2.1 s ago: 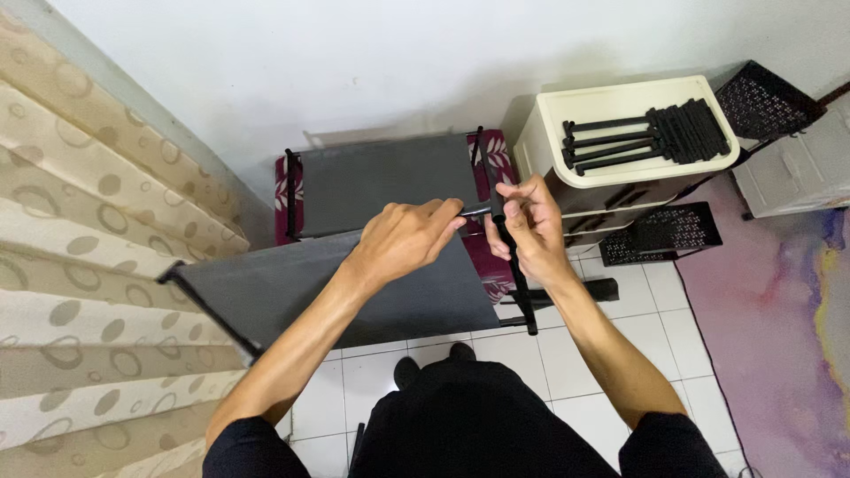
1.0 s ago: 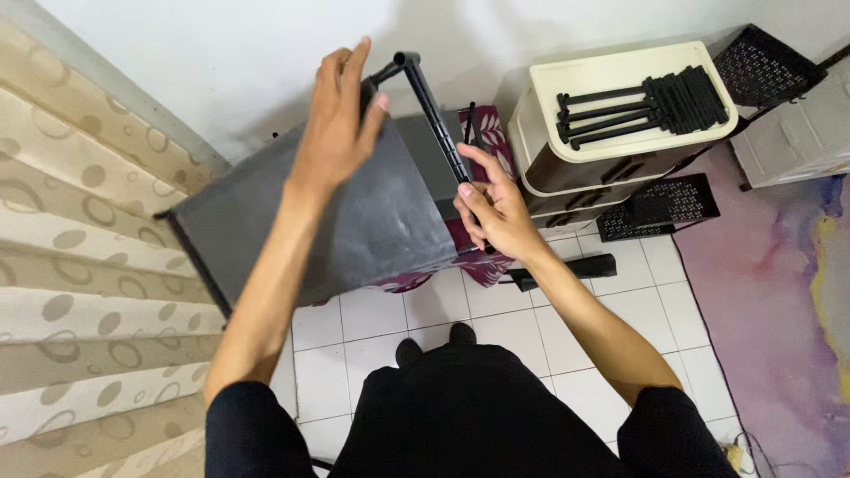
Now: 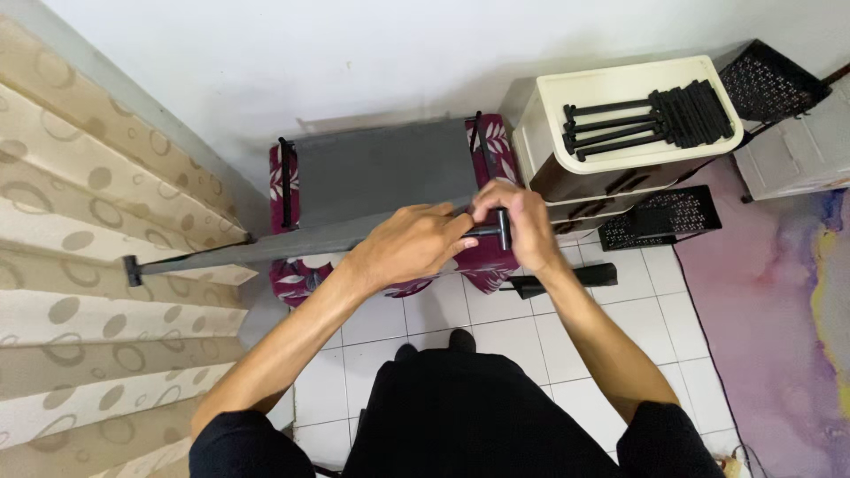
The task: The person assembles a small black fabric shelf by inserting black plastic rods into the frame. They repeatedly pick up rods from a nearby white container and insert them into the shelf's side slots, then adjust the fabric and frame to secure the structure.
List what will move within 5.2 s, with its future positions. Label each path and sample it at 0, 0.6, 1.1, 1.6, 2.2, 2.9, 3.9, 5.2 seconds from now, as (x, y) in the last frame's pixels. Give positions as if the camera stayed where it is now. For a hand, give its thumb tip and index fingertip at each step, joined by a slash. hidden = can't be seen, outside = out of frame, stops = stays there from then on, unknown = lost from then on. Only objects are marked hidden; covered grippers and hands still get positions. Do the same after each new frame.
grey fabric shelf panel with black frame: (316, 242) (321, 276) (307, 274) (327, 264) (335, 273) (358, 228) (367, 200) (383, 197)
left hand: (477, 246)/(458, 232) (461, 245)/(439, 243) (477, 271)/(453, 252) (464, 242)/(456, 222) (443, 242)/(410, 234) (417, 146)/(401, 137) (334, 193)/(328, 178) (237, 213)/(234, 208)
right hand: (514, 194)/(486, 220) (489, 202)/(493, 231) (494, 221)/(498, 253) (520, 196)/(518, 224) (522, 192)/(522, 226) (505, 199)/(492, 194) (520, 153)/(500, 168) (539, 182)/(526, 191)

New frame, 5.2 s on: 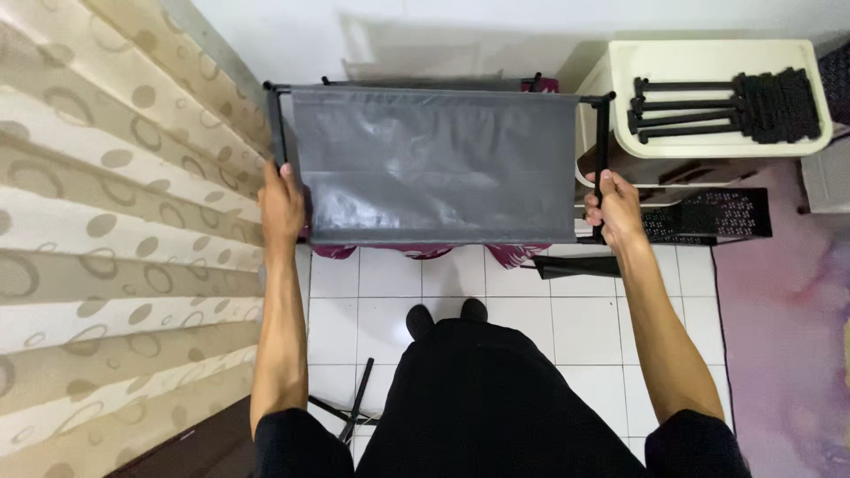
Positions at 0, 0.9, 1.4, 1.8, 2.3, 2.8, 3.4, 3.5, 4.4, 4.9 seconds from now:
grey fabric shelf panel with black frame: (436, 166) (432, 149) (430, 141) (435, 116) (412, 95) (390, 91) (399, 87) (400, 82) (418, 26) (416, 44)
left hand: (286, 165)/(282, 159) (288, 152)/(287, 156) (315, 151)/(280, 129) (358, 192)/(356, 197) (342, 145)/(345, 149) (340, 133)/(329, 137) (340, 118)/(330, 122) (339, 101)/(323, 106) (326, 8)/(324, 21) (351, 32)/(341, 19)
right hand: (606, 170)/(588, 177) (581, 164)/(593, 132) (584, 159)/(589, 136) (591, 151)/(603, 128) (543, 119)/(553, 108) (501, 106)/(510, 93) (507, 99)/(519, 90) (500, 99)/(514, 78) (535, 21)/(553, 5) (520, 25)/(530, 21)

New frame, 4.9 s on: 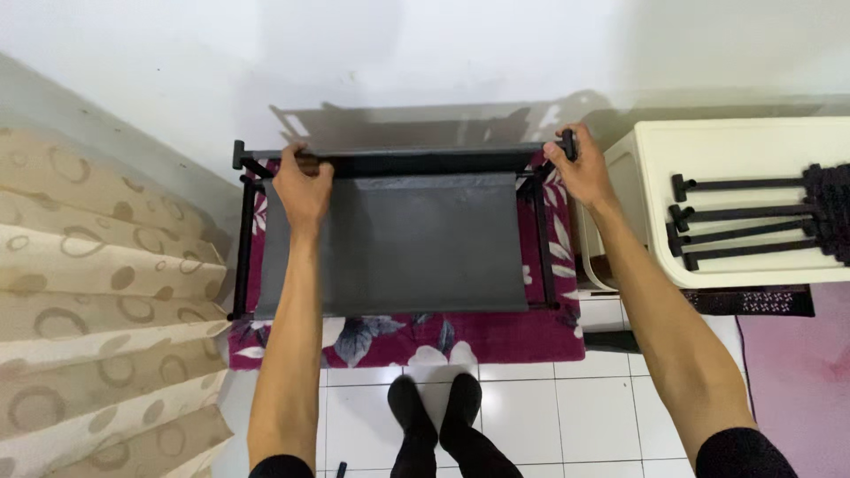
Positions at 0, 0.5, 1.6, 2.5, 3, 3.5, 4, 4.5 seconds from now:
left hand: (317, 159)/(302, 144) (332, 183)/(321, 163) (499, 382)/(464, 318) outside outside outside outside outside
right hand: (547, 143)/(558, 134) (535, 156)/(553, 138) (581, 369)/(621, 315) outside outside outside outside outside

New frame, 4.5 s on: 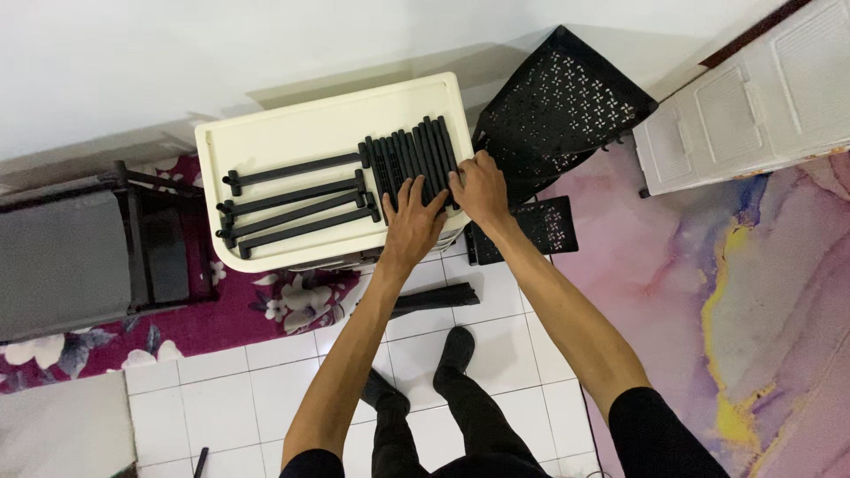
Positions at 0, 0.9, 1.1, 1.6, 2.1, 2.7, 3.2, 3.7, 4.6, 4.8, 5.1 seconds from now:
short black plastic rod: (445, 153) (430, 177) (417, 185) (413, 192) (405, 190) (397, 197) (318, 275) (100, 457) (91, 331) (106, 312) (51, 235)
short black plastic rod: hidden hidden hidden (447, 150) (452, 154) (437, 155) (358, 264) (158, 413) (106, 281) (88, 234) (62, 162)
left hand: (445, 215)/(445, 191) (437, 192)/(435, 187) (427, 192)/(428, 185) (412, 198)/(417, 183) (408, 201)/(412, 186) (398, 204)/(403, 189) (319, 293)/(324, 282) outside (73, 348)/(62, 329) (90, 323)/(79, 304) (38, 248)/(31, 238)
right hand: (452, 173)/(461, 171) (439, 198)/(448, 196) (454, 189)/(454, 183) (450, 177)/(459, 176) (452, 178)/(463, 165) (442, 183)/(449, 170) (352, 289)/(358, 274) (146, 437)/(154, 420) (94, 299)/(106, 291) (73, 252)/(90, 244) (49, 184)/(44, 157)

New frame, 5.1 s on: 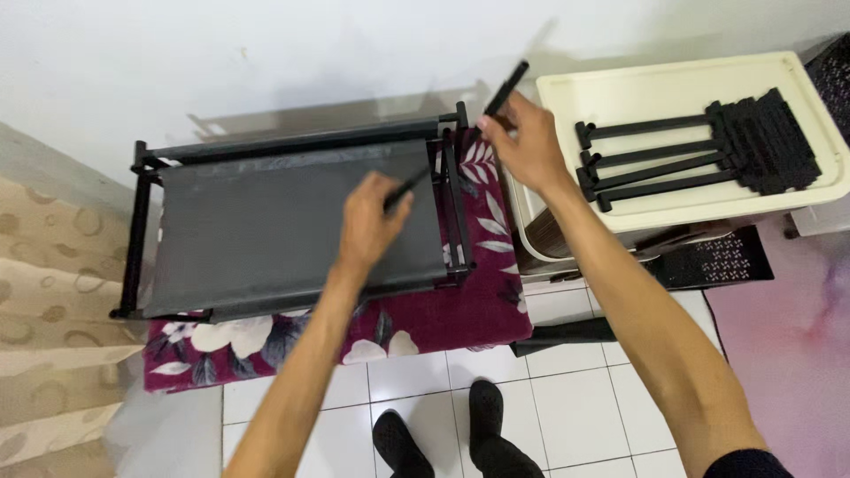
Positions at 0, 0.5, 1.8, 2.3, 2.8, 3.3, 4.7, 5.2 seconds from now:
grey fabric shelf panel with black frame: (299, 142) (281, 151) (293, 126) (303, 120) (302, 129) stops
short black plastic rod: (404, 190) (411, 114) (400, 79) (399, 81) (408, 124) (410, 127) (478, 240) (492, 263)
short black plastic rod: (497, 101) (456, 86) (452, 84) (460, 84) (437, 90) (435, 92) (451, 170) (451, 170)
left hand: (410, 198)/(403, 187) (412, 131)/(407, 116) (387, 98)/(387, 76) (393, 96)/(385, 69) (417, 146)/(412, 136) (416, 146)/(410, 141) (459, 264)/(466, 252) (464, 290)/(459, 271)
right hand: (482, 121)/(481, 94) (442, 105)/(450, 97) (440, 104)/(444, 93) (447, 106)/(451, 95) (428, 109)/(444, 103) (429, 110)/(443, 107) (470, 256)/(474, 249) (489, 270)/(495, 258)

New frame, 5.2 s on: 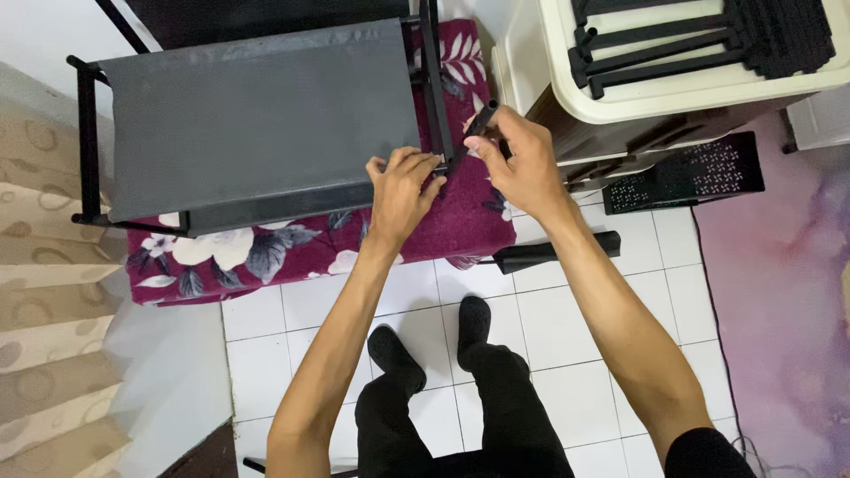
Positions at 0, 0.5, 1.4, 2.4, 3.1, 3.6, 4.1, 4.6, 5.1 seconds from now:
left hand: (444, 180)/(438, 159) (447, 179)/(439, 166) (451, 178)/(440, 166) (451, 177)/(441, 169) (450, 176)/(439, 172) (451, 175)/(442, 172) (449, 186)/(441, 165) (450, 182)/(442, 176) (446, 190)/(440, 162)
right hand: (468, 141)/(474, 127) (459, 148)/(467, 133) (460, 153)/(463, 137) (453, 162)/(457, 151) (451, 168)/(454, 153) (451, 164)/(455, 156) (450, 154)/(466, 131) (454, 151)/(461, 139) (462, 167)/(477, 127)

